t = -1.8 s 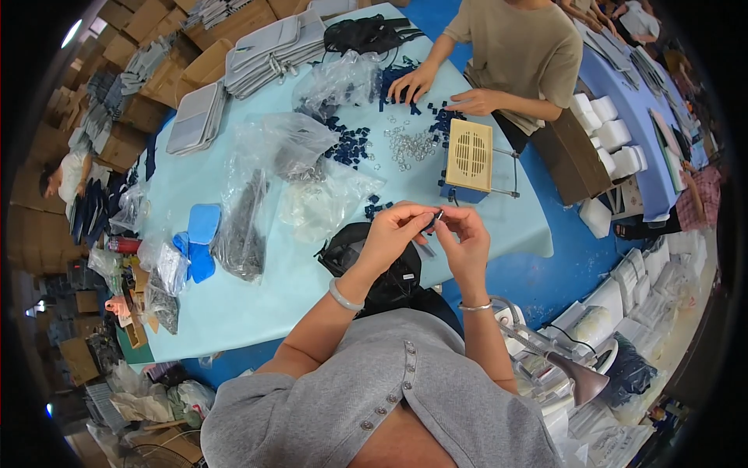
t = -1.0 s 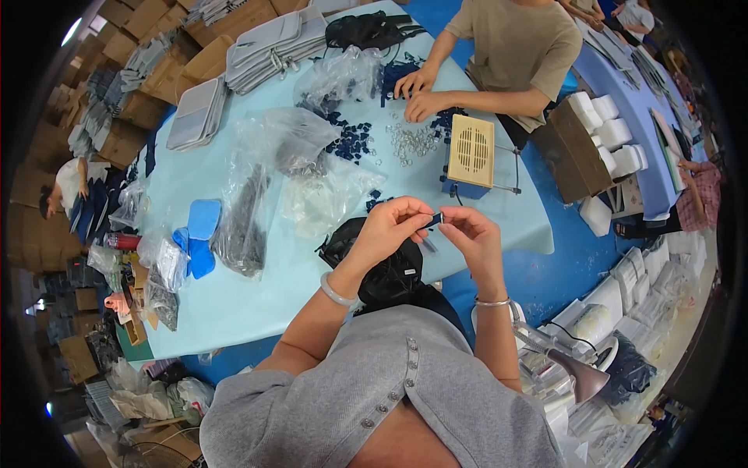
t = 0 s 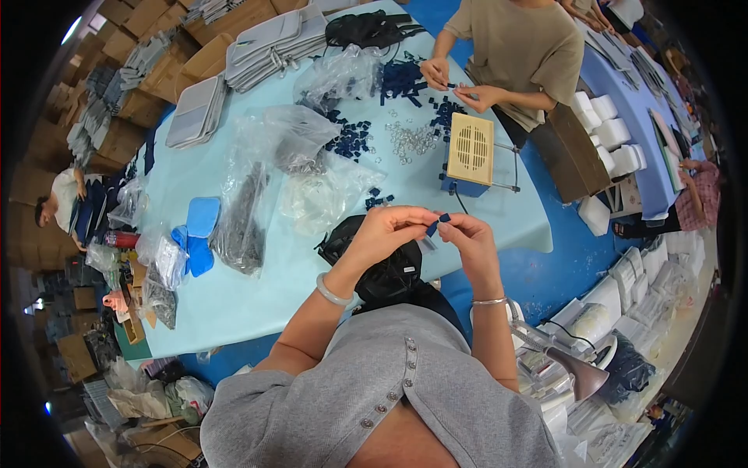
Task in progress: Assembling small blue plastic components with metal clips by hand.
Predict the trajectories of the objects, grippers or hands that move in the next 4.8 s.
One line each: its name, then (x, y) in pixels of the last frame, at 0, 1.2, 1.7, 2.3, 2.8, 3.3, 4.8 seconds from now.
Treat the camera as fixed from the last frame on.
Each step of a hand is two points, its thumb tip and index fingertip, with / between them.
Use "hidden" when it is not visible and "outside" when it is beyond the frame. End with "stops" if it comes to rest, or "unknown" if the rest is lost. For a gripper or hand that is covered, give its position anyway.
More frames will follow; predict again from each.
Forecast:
navy strap loop with metal ring: (437, 223) (436, 218) (440, 222) (451, 222) (467, 225) (526, 193) (521, 189)
left hand: (423, 229)/(433, 218) (429, 223)/(432, 216) (432, 222)/(434, 217) (446, 219)/(448, 215) (459, 222)/(461, 221) (458, 234)/(461, 231) (450, 236)/(454, 237)
right hand: (442, 226)/(438, 221) (440, 222)/(436, 218) (446, 225)/(446, 221) (456, 222)/(457, 219) (468, 226)/(469, 223) (528, 196)/(532, 197) (525, 189)/(526, 186)

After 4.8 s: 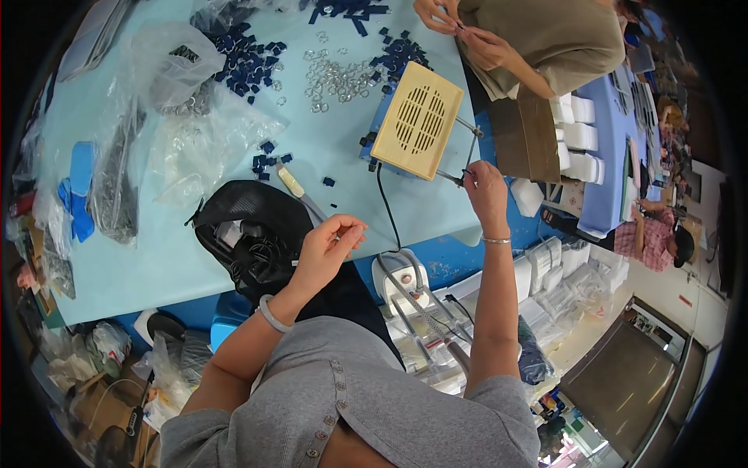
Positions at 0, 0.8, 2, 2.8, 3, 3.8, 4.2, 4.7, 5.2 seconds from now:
navy strap loop with metal ring: (465, 173) (463, 175) (393, 211) (338, 213) (317, 215) (309, 208) (312, 228) (299, 237) hidden
left hand: (357, 229)/(363, 228) (358, 229)/(364, 228) (378, 205)/(379, 202) (318, 201)/(327, 202) (305, 200)/(315, 197) (299, 214)/(303, 200) (303, 230)/(302, 220) (291, 234)/(288, 226) (274, 164)/(274, 161)
right hand: (469, 175)/(473, 172) (467, 177)/(471, 175) (397, 215)/(392, 208) (345, 217)/(342, 210) (328, 220)/(325, 211) (324, 222)/(327, 212) (316, 227)/(320, 225) (323, 230)/(323, 228) (339, 184)/(341, 172)

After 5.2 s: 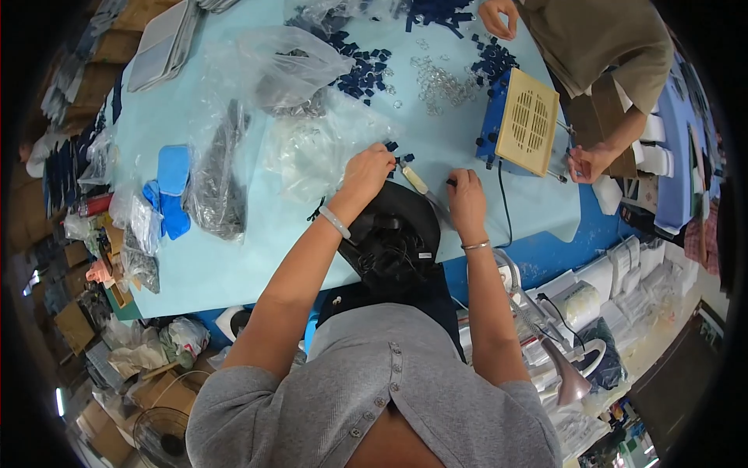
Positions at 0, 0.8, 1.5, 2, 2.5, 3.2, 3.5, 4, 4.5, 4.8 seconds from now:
navy strap loop with metal ring: (451, 181) (463, 215) (478, 210) (483, 223) (483, 211) (485, 213) (483, 210) (478, 211) stops
left hand: (391, 165)/(391, 161) (449, 210)/(457, 199) (463, 208)/(474, 192) (466, 213)/(477, 202) (466, 212)/(480, 191) (470, 217)/(485, 197) (468, 215)/(483, 197) (465, 214)/(468, 203) (459, 213)/(461, 206) (461, 216)/(462, 209)
right hand: (452, 184)/(454, 172) (472, 204)/(469, 217) (494, 216)/(483, 214) (502, 218)/(491, 223) (489, 219)/(490, 211) (483, 215)/(482, 205) (483, 213)/(483, 203) (478, 217)/(488, 213) (475, 213)/(480, 207) (475, 215)/(480, 207)

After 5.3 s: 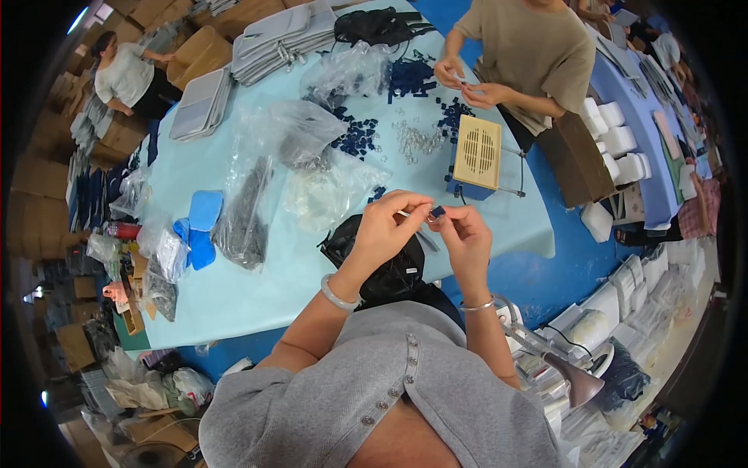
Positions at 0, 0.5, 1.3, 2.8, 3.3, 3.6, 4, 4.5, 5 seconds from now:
navy strap loop with metal ring: (437, 213) (437, 210) (433, 211) (437, 204) (430, 201) (440, 189) (448, 188) (453, 189) (454, 191)
left hand: (427, 210)/(429, 203) (429, 211)/(432, 202) (426, 212)/(428, 203) (431, 206)/(428, 199) (420, 186)/(425, 192) (424, 184)/(433, 182) (431, 187)/(438, 182) (435, 190)/(438, 181) (442, 201)/(446, 185)
right hand: (438, 217)/(441, 215) (445, 214)/(444, 206) (435, 213)/(437, 211) (440, 206)/(441, 209) (434, 203)/(437, 205) (449, 195)/(451, 196) (455, 196)/(457, 194) (464, 193)/(465, 189) (467, 190)/(464, 187)

